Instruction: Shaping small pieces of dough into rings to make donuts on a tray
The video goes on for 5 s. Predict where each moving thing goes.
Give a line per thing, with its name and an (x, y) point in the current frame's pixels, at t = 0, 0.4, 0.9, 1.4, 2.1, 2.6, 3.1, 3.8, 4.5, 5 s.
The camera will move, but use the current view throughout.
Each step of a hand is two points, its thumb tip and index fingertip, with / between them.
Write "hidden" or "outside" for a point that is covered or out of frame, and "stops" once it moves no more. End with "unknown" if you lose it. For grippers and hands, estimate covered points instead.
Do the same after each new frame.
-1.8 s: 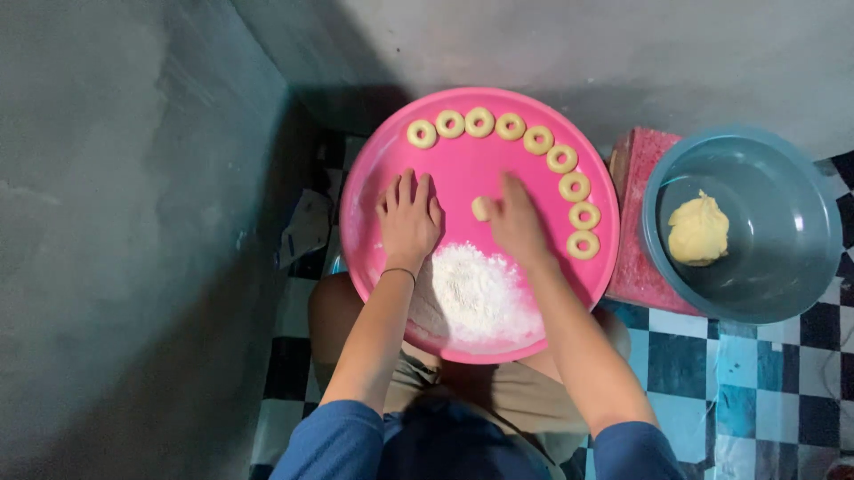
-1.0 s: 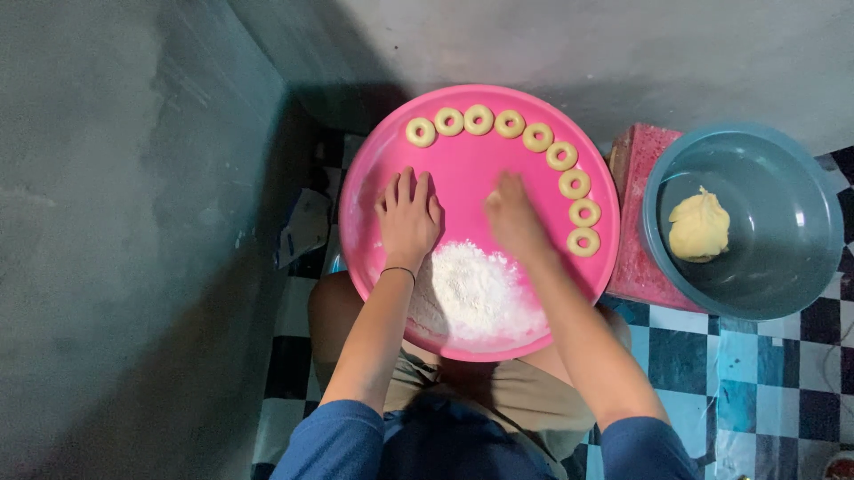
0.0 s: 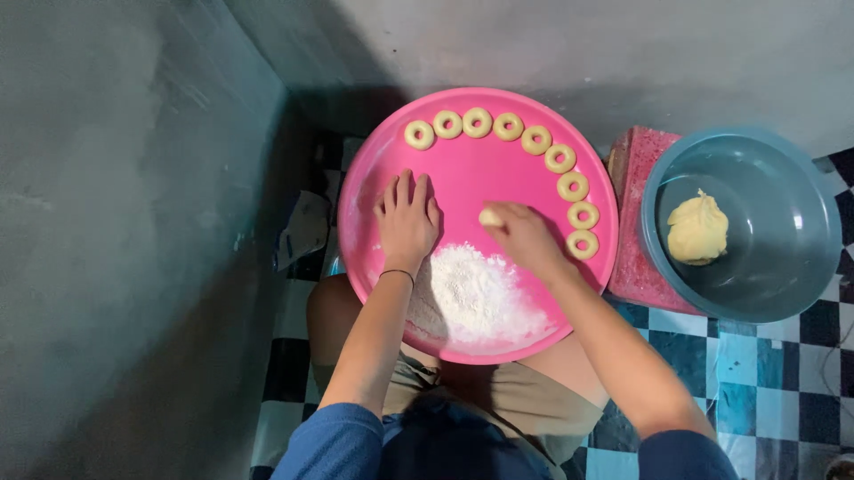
small dough ball: (490, 217) (499, 202) (495, 208) (499, 196) (490, 203) (495, 201) (499, 209) hidden hidden (487, 200)
right hand: (493, 225)/(490, 199) (490, 211)/(498, 177) (485, 213)/(492, 194) (483, 203)/(490, 183) (482, 222)/(477, 200) (487, 219)/(485, 203) (498, 215)/(494, 201) (477, 230)/(469, 211) (477, 236)/(469, 210) (487, 196)/(499, 166)

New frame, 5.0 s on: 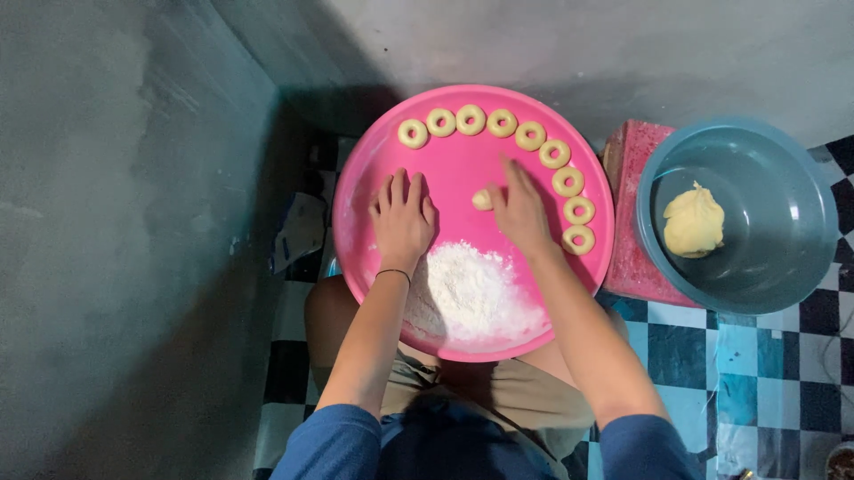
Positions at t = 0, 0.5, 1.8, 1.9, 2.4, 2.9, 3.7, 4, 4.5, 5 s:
small dough ball: (483, 200) (520, 175) hidden hidden (490, 209) (498, 196) (484, 198) (479, 198) (479, 208) (479, 218)
right hand: (482, 196)/(494, 166) (500, 185)/(504, 169) (460, 226)/(453, 202) (470, 220)/(463, 201) (479, 211)/(485, 196) (485, 203)/(488, 185) (470, 224)/(460, 202) (475, 205)/(476, 179) (478, 207)/(478, 177) (479, 237)/(468, 214)

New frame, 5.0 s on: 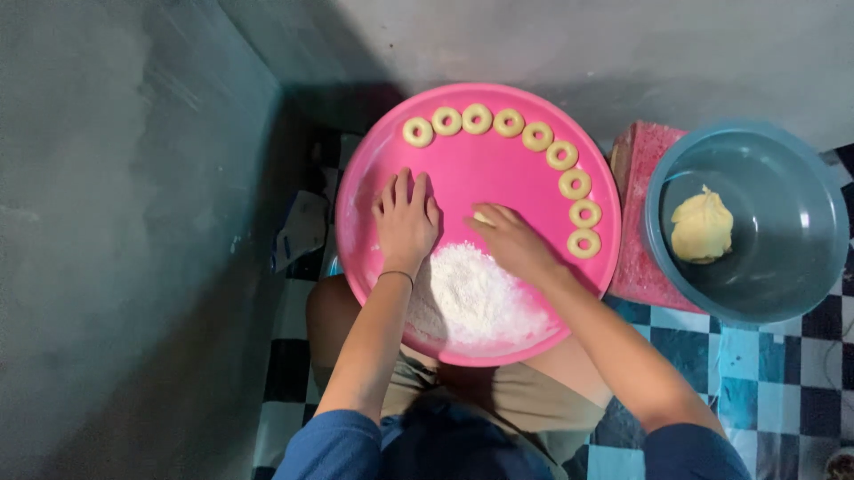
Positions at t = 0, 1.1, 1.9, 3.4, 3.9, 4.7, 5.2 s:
small dough ball: (483, 217) hidden (483, 191) (486, 196) (483, 201) (480, 209) (487, 200)
right hand: (483, 237)/(472, 213) (476, 209)/(478, 177) (476, 213)/(474, 178) (493, 198)/(493, 173) (475, 224)/(466, 203) (479, 219)/(474, 200) (476, 193)/(481, 168)

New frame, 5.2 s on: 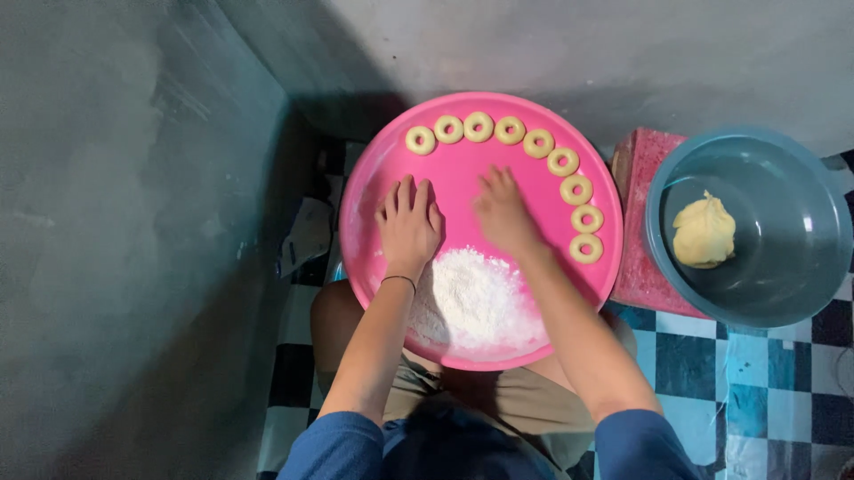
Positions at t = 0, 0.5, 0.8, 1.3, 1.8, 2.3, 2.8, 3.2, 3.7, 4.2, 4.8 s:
small dough ball: (488, 208) (495, 199) (490, 204) (481, 214) (471, 223) (483, 216) (494, 210) (491, 219) (485, 205) (488, 204) (488, 214)
right hand: (478, 202)/(482, 176) (485, 201)/(499, 175) (478, 213)/(478, 187) (461, 219)/(461, 195) (466, 230)/(462, 205) (474, 228)/(468, 210) (483, 223)/(489, 196) (487, 223)/(484, 211) (482, 203)/(488, 172) (495, 203)/(501, 176) (487, 216)/(484, 199)

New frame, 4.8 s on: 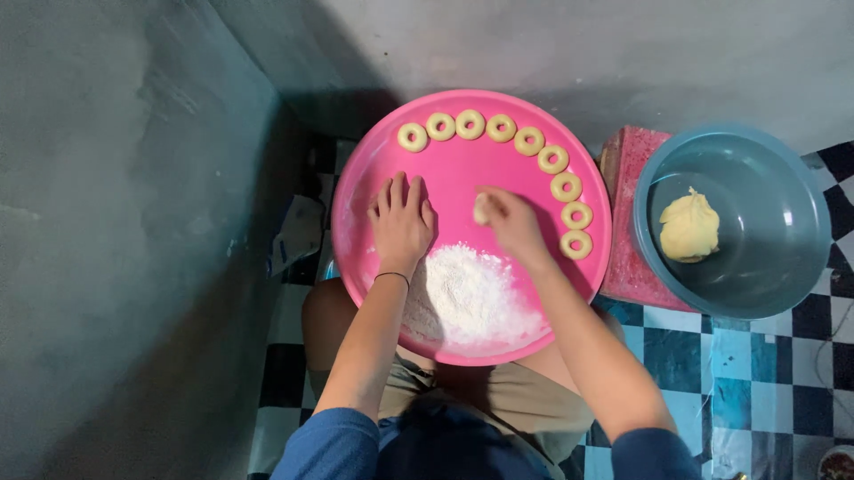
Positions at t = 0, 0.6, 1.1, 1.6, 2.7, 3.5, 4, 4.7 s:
small dough ball: (482, 209) (484, 247) (472, 314) (463, 337) hidden (480, 331) (469, 321) (494, 325)
left hand: (425, 204)/(419, 181) (457, 195)/(472, 186) (417, 231)/(479, 202) (409, 239)/(488, 215) (447, 256)/(516, 240) (425, 251)/(497, 236) (407, 247)/(485, 213) (434, 257)/(506, 232)
right hand: (481, 211)/(478, 195) (498, 253)/(499, 208) (445, 313)/(450, 265) (427, 337)/(475, 265) (423, 377)/(467, 261) (429, 342)/(474, 263) (434, 332)/(463, 268) (454, 314)/(507, 252)

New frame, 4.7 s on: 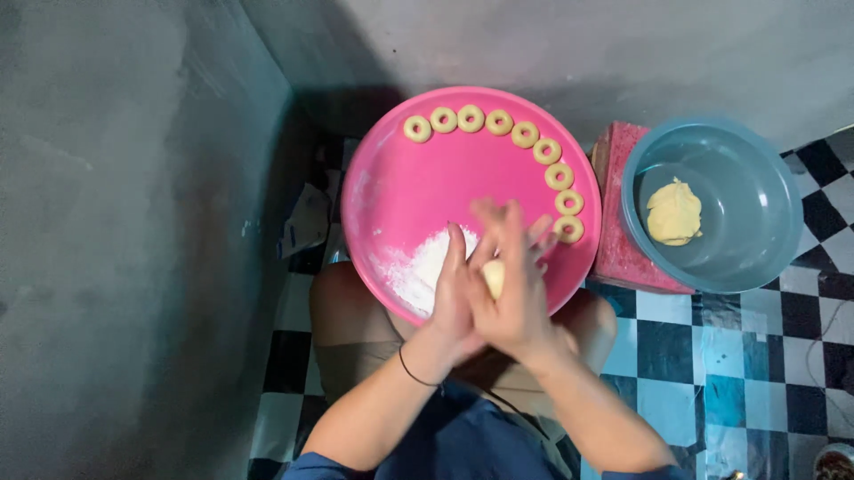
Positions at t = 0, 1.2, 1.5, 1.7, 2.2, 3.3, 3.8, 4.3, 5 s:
small dough ball: (494, 277) (495, 280) (479, 282) (488, 273) (487, 278) (475, 279) (472, 287) (482, 287) (471, 283)
left hand: (441, 217)/(505, 197) (445, 219)/(510, 199) (443, 223)/(498, 194) (437, 225)/(494, 193) (431, 219)/(494, 194) (414, 209)/(487, 183) (421, 205)/(496, 182) (435, 223)/(508, 201) (411, 213)/(483, 186)
right hand: (458, 269)/(506, 208) (462, 278)/(466, 236) (444, 300)/(457, 232) (452, 300)/(483, 209) (448, 298)/(469, 224) (442, 291)/(469, 225) (445, 298)/(466, 234) (435, 306)/(461, 240) (433, 295)/(466, 227)

